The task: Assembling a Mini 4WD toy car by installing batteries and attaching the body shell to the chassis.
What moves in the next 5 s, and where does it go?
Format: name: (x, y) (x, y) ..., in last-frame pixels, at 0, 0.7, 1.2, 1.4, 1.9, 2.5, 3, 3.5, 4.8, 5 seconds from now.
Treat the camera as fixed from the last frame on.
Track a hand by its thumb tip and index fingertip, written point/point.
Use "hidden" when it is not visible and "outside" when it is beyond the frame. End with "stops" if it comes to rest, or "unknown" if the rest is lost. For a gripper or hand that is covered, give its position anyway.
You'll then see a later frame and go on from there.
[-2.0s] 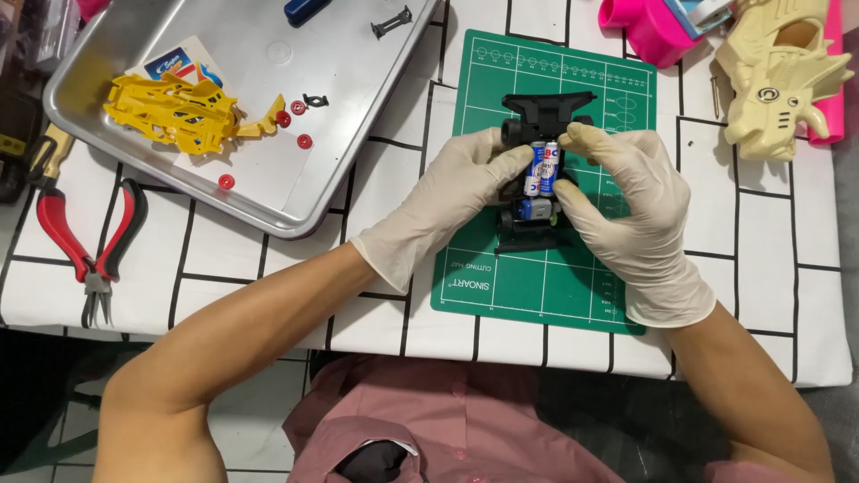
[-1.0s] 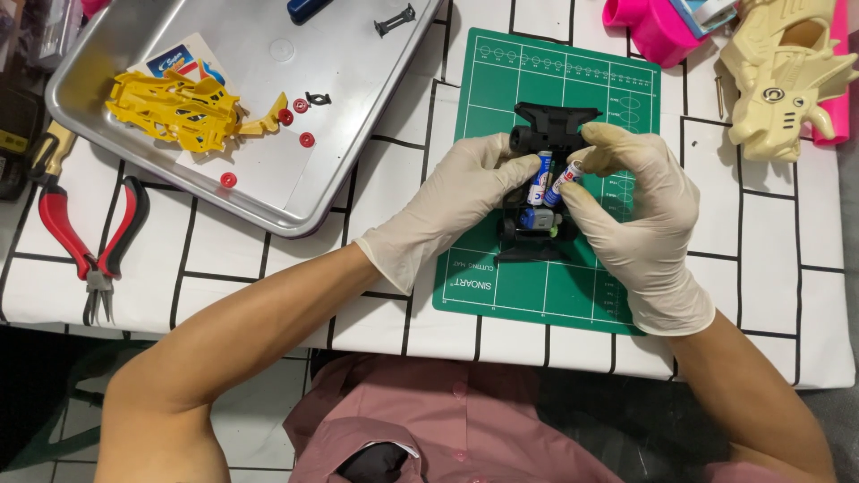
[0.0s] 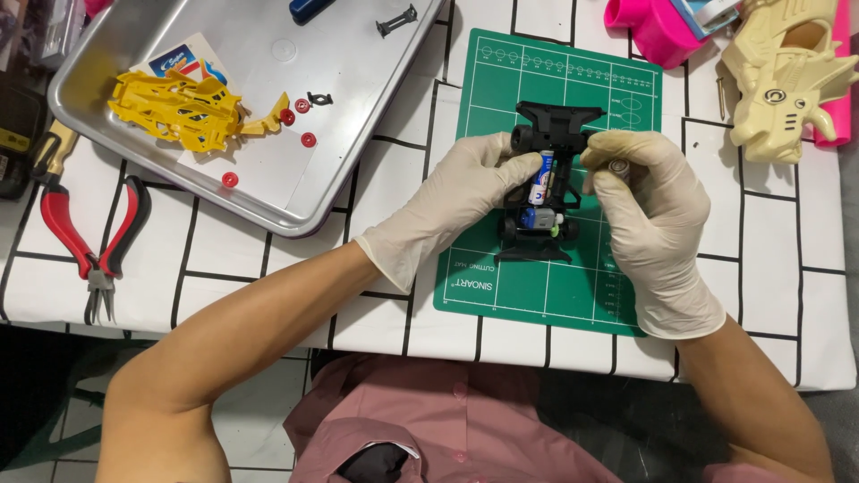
black toy car chassis: (545, 185) (542, 186) (542, 190) (541, 187) (543, 182) (541, 176) (529, 177) (519, 171) (516, 179) (516, 179)
blue and white AA battery: (617, 170) (598, 184) (600, 181) (607, 183) (616, 187) hidden hidden (636, 145) hidden hidden
blue and white AA battery: (541, 180) (540, 182) (544, 189) (551, 192) (564, 193) (615, 181) (620, 171) (625, 160) stops
black battery holder clip: (396, 20) (396, 20) (396, 20) (396, 20) (396, 20) (396, 20) (396, 20) (396, 20) (396, 20) (406, 40)
left hand: (542, 157)/(547, 158) (540, 156)/(546, 163) (544, 162)/(554, 169) (540, 162)/(545, 169) (548, 159)/(549, 166) (528, 151)/(537, 135) (518, 150)/(518, 128) (512, 146)/(482, 88) (400, 29)/(402, 17) (378, 57)/(397, 42)
right hand: (598, 167)/(598, 147) (563, 187)/(570, 141) (559, 190)/(562, 132) (548, 187)/(564, 138) (573, 175)/(571, 154) (632, 147)/(599, 125) (616, 155)/(593, 127) (651, 143)/(625, 118) (637, 139)/(631, 115) (635, 139)/(632, 113)

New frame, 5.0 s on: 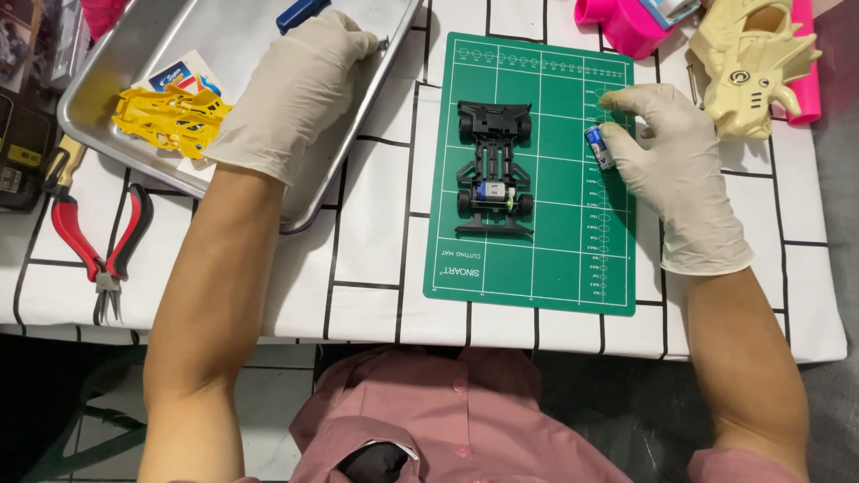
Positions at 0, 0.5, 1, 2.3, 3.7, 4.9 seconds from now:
black battery holder clip: (383, 44) (406, 52) (504, 145) (494, 152) stops
left hand: (361, 64)/(378, 49) (402, 50)/(409, 46) (485, 148)/(503, 140) (465, 167)/(474, 144) (469, 157)/(486, 150) (471, 157)/(488, 153)
right hand: (608, 126)/(603, 101) (612, 118)/(604, 95) (517, 154)/(520, 145) (512, 152)/(508, 149) (515, 148)/(514, 153) (529, 153)/(513, 156)

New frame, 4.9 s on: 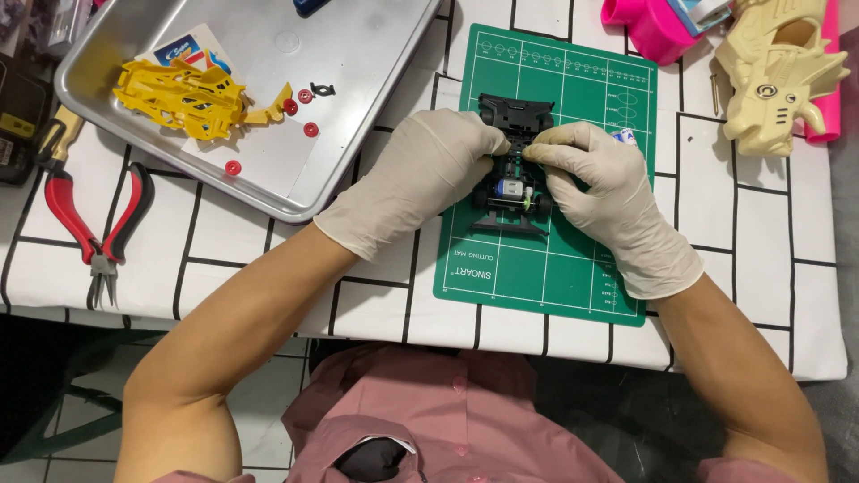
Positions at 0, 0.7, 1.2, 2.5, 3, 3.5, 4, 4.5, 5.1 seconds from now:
yellow car body shell: (181, 98) (181, 98) (217, 122) (539, 92) (569, 130) (562, 150) (546, 143) (548, 139) (547, 135)
left hand: (486, 154)/(504, 150) (411, 63)/(368, 84) (249, 116)/(238, 83) (477, 98)/(483, 41) (457, 153)/(493, 130) (528, 156)/(534, 124) (518, 143)/(510, 153) (518, 145)/(510, 153) (521, 137)/(511, 146)
right hand: (547, 154)/(530, 156) (557, 153)/(539, 148) (557, 150)/(543, 146) (565, 154)/(620, 70) (596, 147)/(646, 66) (597, 151)/(638, 71) (575, 167)/(600, 92) (541, 219)/(574, 102) (547, 213)/(576, 97)

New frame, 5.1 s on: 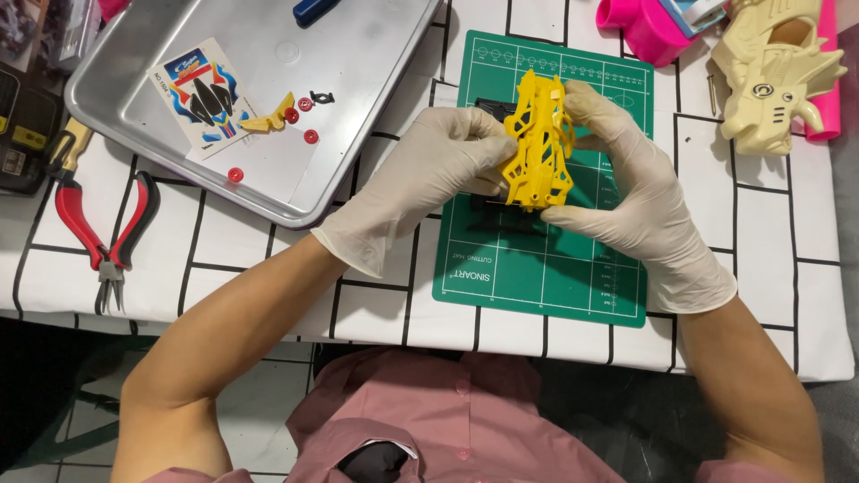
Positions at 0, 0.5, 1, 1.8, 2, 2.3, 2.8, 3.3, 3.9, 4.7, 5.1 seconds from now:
black toy car chassis: (502, 215) (502, 215) (501, 187) (500, 196) (499, 199) stops
yellow car body shell: (540, 142) (568, 134) (519, 166) (514, 182) (514, 182) (512, 187) (513, 189) (512, 191) (516, 198) (513, 190) (510, 192)
left hand: (517, 144)/(507, 153) (494, 129)/(498, 100) (497, 213)/(494, 108) (487, 133)/(495, 104) (484, 135)/(495, 109) (494, 143)/(496, 116) (503, 146)/(500, 121) (498, 153)/(512, 104) (511, 164)/(527, 117) (508, 153)/(520, 116) (502, 148)/(502, 124)
right hand: (543, 218)/(570, 104) (579, 198)/(597, 89) (530, 218)/(530, 139) (523, 232)/(526, 155) (525, 236)/(526, 158) (523, 242)/(525, 163) (524, 240)/(527, 163) (520, 249)/(528, 169) (522, 248)/(536, 183) (518, 237)/(530, 173) (521, 238)/(513, 170)

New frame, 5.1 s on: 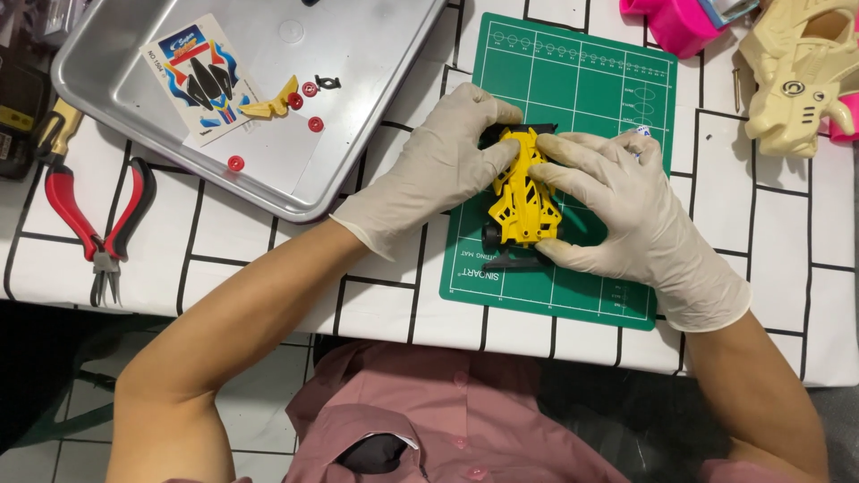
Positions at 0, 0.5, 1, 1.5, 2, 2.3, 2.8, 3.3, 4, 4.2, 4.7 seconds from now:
yellow car body shell: (523, 188) (523, 188) (523, 189) (524, 189) (523, 183) (524, 183) (526, 183) (532, 205) (532, 205) (532, 205) (525, 179)
small black body lock: (327, 82) (327, 82) (327, 82) (327, 82) (327, 82) (381, 97) (502, 131) (562, 209) (558, 215) (559, 214) (560, 203)
left hand: (518, 141)/(518, 115) (530, 181)/(519, 113) (530, 180)/(518, 114) (532, 179)/(516, 105) (323, 82)/(337, 68) (324, 84)/(340, 78) (497, 127)/(494, 123) (567, 206)/(568, 196) (564, 211)/(569, 182) (568, 215)/(570, 181) (534, 205)/(502, 87)
right hand: (534, 236)/(530, 165) (535, 240)/(533, 166) (540, 249)/(536, 170) (539, 229)/(530, 176) (542, 222)/(535, 172) (541, 222)/(535, 173) (545, 219)/(544, 166) (542, 223)/(583, 190) (542, 212)/(574, 193) (544, 210)/(578, 192) (553, 199)/(578, 175)

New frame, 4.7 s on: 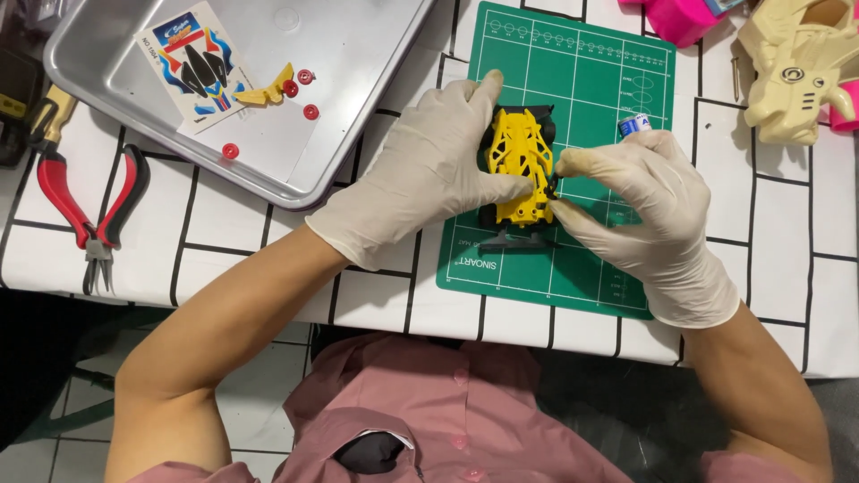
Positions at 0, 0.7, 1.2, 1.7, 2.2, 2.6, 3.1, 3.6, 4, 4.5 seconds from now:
yellow car body shell: (519, 166) (525, 166) (527, 161) (526, 150) stops
small black body lock: (553, 186) (569, 183) (568, 180) (558, 198) (539, 209) (538, 211) (537, 209) (546, 202) (534, 201) (528, 201)
left hand: (529, 193)/(496, 73) (548, 222)/(530, 80) (539, 201)/(541, 89) (542, 165)/(538, 100) (545, 161)/(523, 104) stops
right hand: (547, 184)/(571, 157) (564, 175)/(586, 163) (562, 179)/(590, 154) (553, 190)/(577, 173) (543, 205)/(554, 192) (546, 206)/(550, 199) (540, 199)/(550, 198) (556, 179)/(562, 181) (556, 195)/(548, 191) (561, 203)/(542, 195)

